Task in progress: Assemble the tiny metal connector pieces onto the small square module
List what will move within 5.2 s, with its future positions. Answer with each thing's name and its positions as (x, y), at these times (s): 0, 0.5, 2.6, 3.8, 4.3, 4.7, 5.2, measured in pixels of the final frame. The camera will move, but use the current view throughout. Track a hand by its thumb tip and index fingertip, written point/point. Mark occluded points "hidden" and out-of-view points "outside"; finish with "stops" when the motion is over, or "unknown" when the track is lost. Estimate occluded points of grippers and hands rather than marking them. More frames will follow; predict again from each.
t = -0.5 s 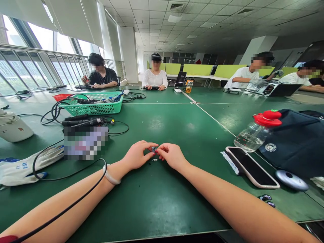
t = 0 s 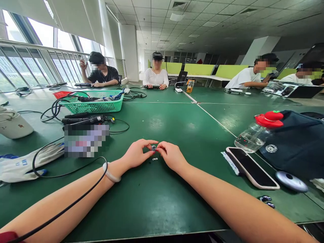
left hand: (154, 152)/(158, 143) (154, 152)/(159, 144) (149, 148)/(152, 145) (151, 150)/(152, 147) (152, 154)/(151, 151) stops

